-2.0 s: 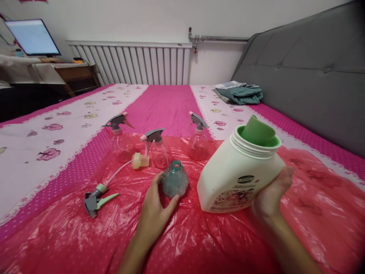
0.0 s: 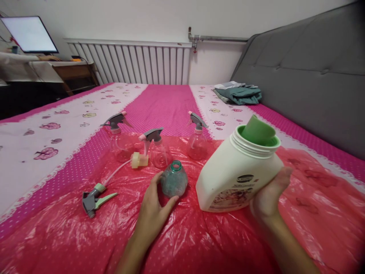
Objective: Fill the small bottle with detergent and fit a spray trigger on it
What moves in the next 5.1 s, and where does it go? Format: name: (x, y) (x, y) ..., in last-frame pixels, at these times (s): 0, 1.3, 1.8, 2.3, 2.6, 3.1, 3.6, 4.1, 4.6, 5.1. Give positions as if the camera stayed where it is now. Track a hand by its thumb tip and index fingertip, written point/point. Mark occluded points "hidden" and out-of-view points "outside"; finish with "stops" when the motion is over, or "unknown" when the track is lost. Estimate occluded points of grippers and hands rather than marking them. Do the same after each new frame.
white detergent jug with green spout: (241, 173) (241, 171) (242, 169) (250, 174) (254, 172) (264, 168) (267, 161) (270, 159) (272, 159) (272, 158)
right hand: (291, 166)/(253, 151) (287, 156)/(249, 146) (275, 148)/(251, 153) (254, 156)/(253, 167) (249, 160)/(255, 164) (241, 163)/(257, 168) (243, 162)/(256, 158) (244, 161)/(260, 157) (246, 163)/(259, 157) (247, 163)/(261, 153)

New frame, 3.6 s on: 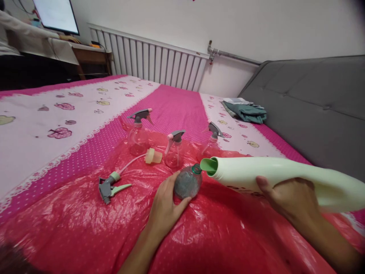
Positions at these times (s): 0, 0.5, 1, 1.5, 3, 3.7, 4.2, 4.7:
white detergent jug with green spout: (277, 177) (280, 176) (282, 175) (283, 174) (285, 172) (286, 172) (277, 177) (270, 180)
right hand: (256, 174)/(265, 172) (258, 173)/(268, 172) (259, 175)/(268, 172) (260, 175)/(270, 169) (263, 174)/(271, 155) (263, 174)/(275, 162) (262, 173)/(267, 174) unknown

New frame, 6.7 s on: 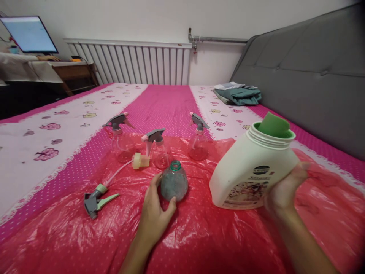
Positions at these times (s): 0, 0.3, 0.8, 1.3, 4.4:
grey and green spray trigger: (95, 201) (95, 201) (95, 201) (95, 201) (116, 172)
left hand: (172, 195)/(162, 175) (176, 195)/(164, 175) (176, 194)/(166, 174) (176, 194)/(165, 175) (111, 204)/(124, 169)
right hand: (309, 160)/(268, 155) (308, 160)/(267, 154) (311, 163)/(273, 159) (308, 162)/(268, 155) (268, 193)/(263, 178)

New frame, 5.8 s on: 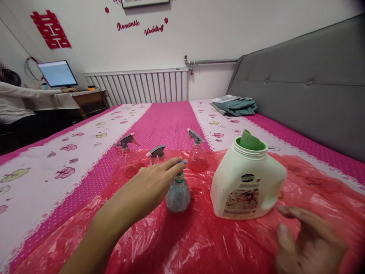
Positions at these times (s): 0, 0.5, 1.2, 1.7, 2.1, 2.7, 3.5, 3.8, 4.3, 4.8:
small green translucent bottle: (178, 196) (178, 196) (179, 197) (180, 206) (182, 206) (178, 213) (176, 214) (177, 216) (178, 216) (180, 212)
grey and green spray trigger: (180, 169) (177, 170) (178, 172) (179, 179) (181, 179) (186, 182) (184, 182) (181, 182) (184, 182) (183, 185)
left hand: (163, 176)/(187, 167) (163, 176)/(183, 169) (163, 176)/(179, 177) (176, 178)/(185, 175) (178, 180)/(187, 177) (178, 183)/(190, 182) (176, 198)/(180, 188) (182, 194)/(183, 190) (178, 196)/(182, 188) (186, 197)/(187, 190)
right hand: (268, 225)/(273, 215) (183, 206)/(193, 182) (171, 201)/(183, 179) (175, 213)/(187, 187) (176, 215)/(188, 189) (179, 187)/(176, 180) (174, 193)/(185, 188) (174, 197)/(183, 187) (175, 197)/(184, 188) (174, 202)/(181, 192)

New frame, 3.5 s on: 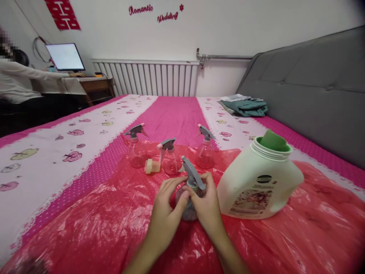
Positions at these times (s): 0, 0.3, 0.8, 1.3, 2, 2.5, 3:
pale yellow detergent cap: (152, 166) (152, 166) (152, 166) (152, 166) (152, 166) (153, 170) (146, 177)
left hand: (185, 190)/(188, 181) (191, 188)/(191, 183) (186, 189)/(191, 182) (194, 191)/(195, 184) (149, 172)/(151, 158) (151, 173)/(154, 165) (139, 154)/(137, 151)
right hand: (182, 185)/(193, 182) (181, 189)/(190, 181) (182, 190)/(191, 181) (181, 194)/(187, 186) (181, 192)/(191, 176) (181, 199)/(195, 176) (180, 200)/(193, 180)

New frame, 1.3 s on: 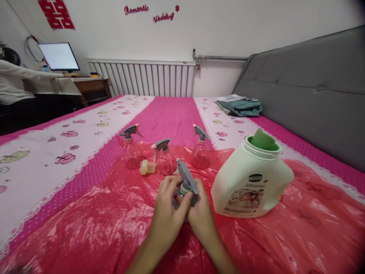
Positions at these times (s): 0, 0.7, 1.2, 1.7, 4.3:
small green translucent bottle: (183, 205) (183, 204) (184, 203) (184, 203) (221, 193)
grey and green spray trigger: (186, 179) (187, 172) (187, 172) (189, 172) (226, 167)
pale yellow detergent cap: (148, 167) (148, 167) (149, 171) (142, 178) (325, 209)
pink spray bottle with grey trigger: (132, 151) (132, 151) (134, 146) (139, 153) (139, 153)
left hand: (189, 192)/(190, 185) (145, 173)/(147, 159) (147, 174)/(150, 166) (135, 155)/(132, 152) (322, 229)/outside
right hand: (176, 195)/(182, 186) (176, 193)/(186, 177) (176, 200)/(191, 177) (175, 201)/(189, 181) (312, 242)/(320, 168)

